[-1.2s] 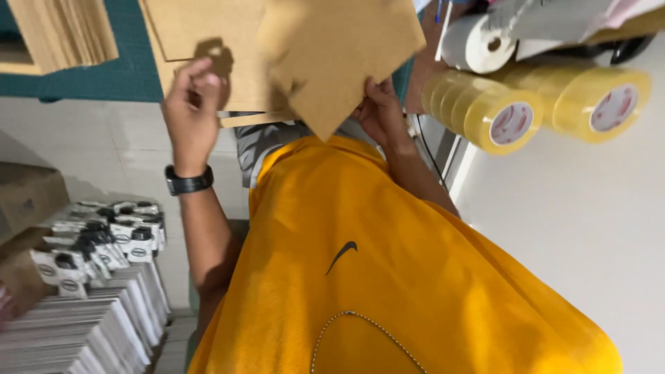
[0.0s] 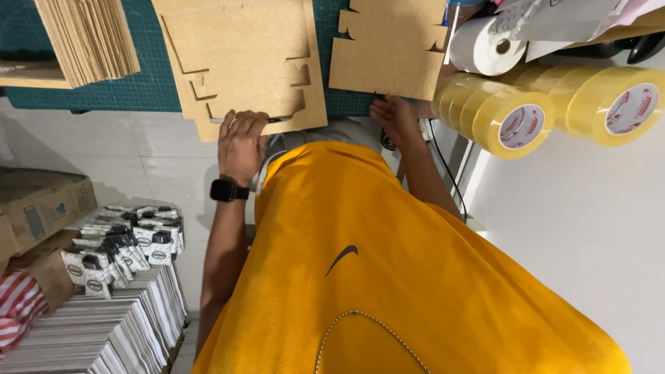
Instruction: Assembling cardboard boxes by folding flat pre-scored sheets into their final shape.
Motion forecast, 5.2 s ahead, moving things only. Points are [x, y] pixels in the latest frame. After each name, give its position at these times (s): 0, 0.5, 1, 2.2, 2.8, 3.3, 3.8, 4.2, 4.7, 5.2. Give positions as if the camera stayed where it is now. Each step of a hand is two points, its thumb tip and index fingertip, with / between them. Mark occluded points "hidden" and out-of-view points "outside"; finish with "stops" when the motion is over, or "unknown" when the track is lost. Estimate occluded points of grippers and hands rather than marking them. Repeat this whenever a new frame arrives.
cardboard offcut frame: [241, 62] [231, 25] [109, 137] hidden hidden hidden hidden hidden hidden hidden
large pre-scored cardboard sheet: hidden [239, 82] [227, 54] [227, 64] [222, 54] [194, 58] [194, 64] [199, 62] [221, 60] [211, 65]
slim metal craft knife: [251, 121] hidden hidden [229, 124] [229, 124] [229, 124] [229, 124] [229, 124] [228, 128] hidden
left hand: [268, 135]/[267, 119] [218, 63]/[214, 48] outside unknown
right hand: [388, 94]/[384, 96] [361, 110]/[358, 106] [275, 130]/[306, 76] [282, 72]/[296, 66] [305, 74]/[319, 75] [296, 134]/[278, 76] [290, 131]/[279, 85] [279, 126]/[283, 86] [221, 151]/[219, 147] [203, 130]/[221, 144]

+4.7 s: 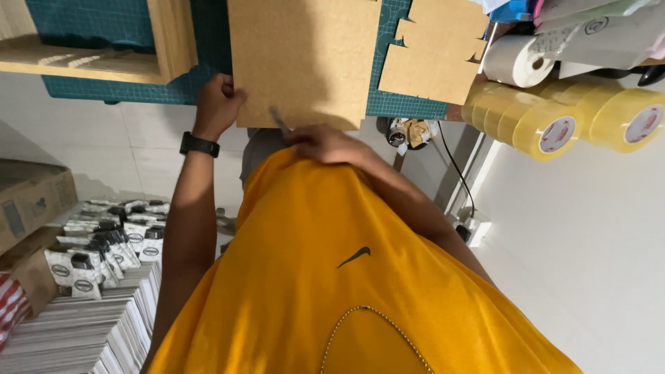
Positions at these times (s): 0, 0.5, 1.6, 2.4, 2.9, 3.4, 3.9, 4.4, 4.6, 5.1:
large pre-scored cardboard sheet: [302, 58] [304, 64] [310, 61] [305, 91] [313, 81] [313, 87] [300, 78] [297, 56] stops
left hand: [246, 91]/[237, 85] [254, 87]/[242, 89] [256, 92]/[241, 103] [289, 114]/[290, 123] [304, 117]/[308, 124] [303, 115]/[309, 137] [343, 121]/[368, 67] [343, 118]/[364, 58] [346, 118]/[362, 52] [350, 120]/[362, 51]
right hand: [297, 147]/[288, 143] [280, 126]/[292, 141] [262, 113]/[280, 125] [306, 115]/[323, 118] [307, 115]/[321, 121] [355, 107]/[368, 122] [362, 114]/[347, 139] [355, 114]/[343, 140] [354, 114]/[343, 138] [357, 116]/[345, 129]

